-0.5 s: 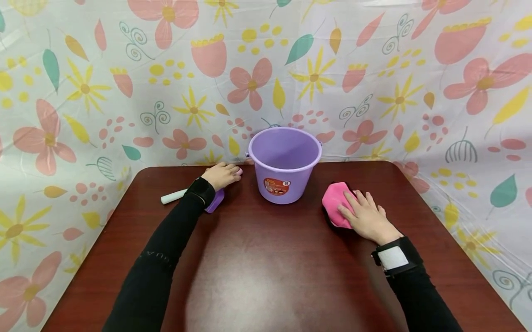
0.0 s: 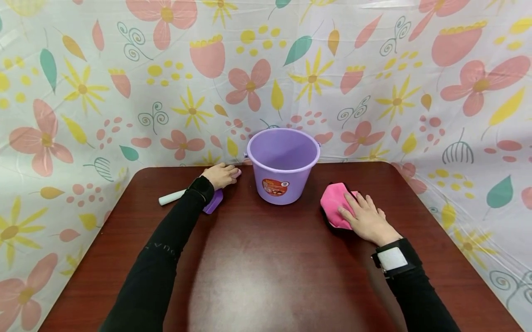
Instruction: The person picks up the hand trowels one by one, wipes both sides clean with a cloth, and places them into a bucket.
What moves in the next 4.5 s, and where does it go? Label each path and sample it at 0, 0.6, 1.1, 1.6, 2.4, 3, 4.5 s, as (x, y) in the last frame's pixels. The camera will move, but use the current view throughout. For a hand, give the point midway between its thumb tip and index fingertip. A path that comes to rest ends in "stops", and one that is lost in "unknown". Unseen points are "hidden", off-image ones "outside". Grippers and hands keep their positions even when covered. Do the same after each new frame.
purple trowel with pink handle: (223, 193) (228, 196) (227, 195) (224, 196) (219, 195) (226, 194) (254, 193)
pink and gray cloth: (346, 209) (346, 209) (345, 210) (344, 211) (344, 211) (344, 205) (326, 190)

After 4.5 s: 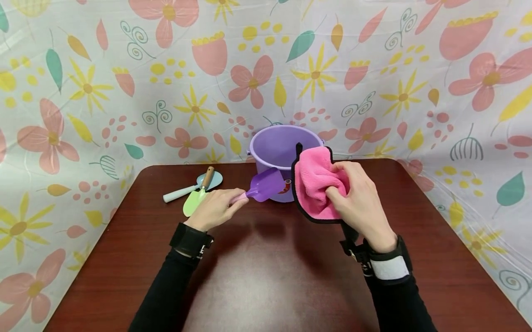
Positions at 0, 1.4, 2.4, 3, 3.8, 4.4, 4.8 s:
purple trowel with pink handle: (254, 191) (259, 188) (266, 186) (259, 183) (254, 191) (257, 189) (259, 188)
pink and gray cloth: (324, 187) (281, 179) (293, 175) (311, 169) (274, 180) (268, 183) (274, 180)
left hand: (253, 203) (265, 195) (263, 197) (257, 196) stops
right hand: (341, 178) (293, 176) (310, 172) (330, 166) (292, 178) (285, 179) (290, 175)

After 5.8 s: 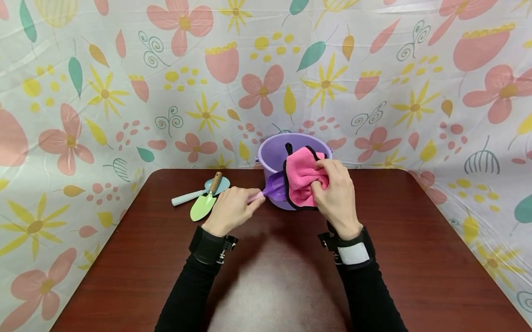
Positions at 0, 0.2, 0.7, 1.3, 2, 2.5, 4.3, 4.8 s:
purple trowel with pink handle: (269, 191) (267, 190) (261, 191) (265, 188) (271, 184) (273, 180) (280, 194) (280, 196)
pink and gray cloth: (306, 178) (306, 178) (284, 185) (282, 185) (317, 173) (335, 171) (309, 204) hidden
left hand: (264, 202) (264, 201) (267, 197) (268, 194) (272, 197) (274, 194) (281, 203) (278, 205)
right hand: (324, 174) (322, 174) (298, 186) (294, 185) (330, 168) (357, 161) (318, 184) unknown

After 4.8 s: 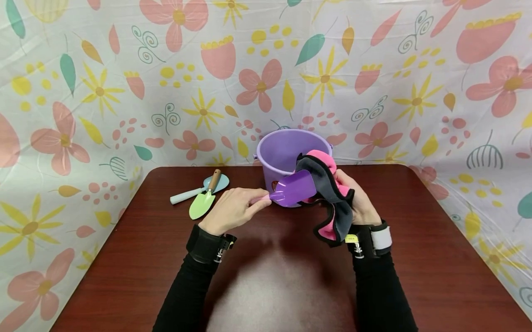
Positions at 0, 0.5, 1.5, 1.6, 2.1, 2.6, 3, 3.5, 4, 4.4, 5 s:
purple trowel with pink handle: (278, 195) (275, 193) (274, 189) (276, 190) (277, 192) (274, 192) (272, 191) (271, 187) (271, 183) (275, 183) (279, 187)
pink and gray cloth: hidden hidden (300, 212) (298, 213) (300, 207) (312, 200) (320, 195) (328, 189) (316, 193) (304, 201) (302, 202)

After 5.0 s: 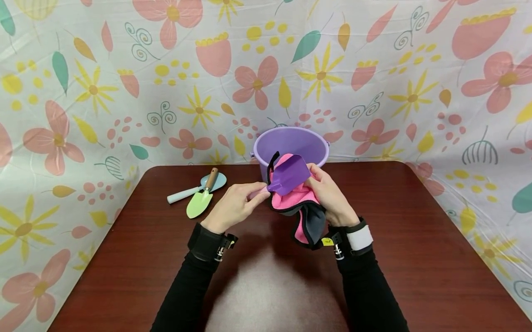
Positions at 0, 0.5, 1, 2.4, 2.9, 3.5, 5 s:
purple trowel with pink handle: (276, 184) (274, 186) (272, 187) (261, 177) (260, 162) (271, 146) (284, 165)
pink and gray cloth: (299, 199) (303, 196) (308, 191) (342, 187) (360, 191) (363, 199) (358, 216)
left hand: (279, 194) (278, 195) (273, 198) (260, 188) (258, 171) (271, 154) (290, 157)
right hand: (305, 174) (312, 173) (319, 171) (357, 169) (372, 174) (373, 182) (366, 203)

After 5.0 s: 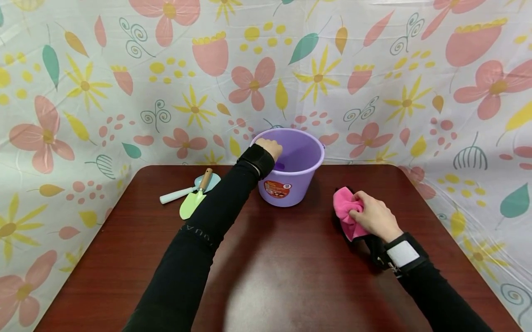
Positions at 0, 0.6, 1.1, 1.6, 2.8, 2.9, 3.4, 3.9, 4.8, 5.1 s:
purple trowel with pink handle: (280, 166) hidden hidden hidden (266, 164) stops
left hand: (286, 159) (284, 158) (285, 158) (293, 155) (223, 167) (219, 170) (211, 176) (212, 184) (210, 183) (205, 181)

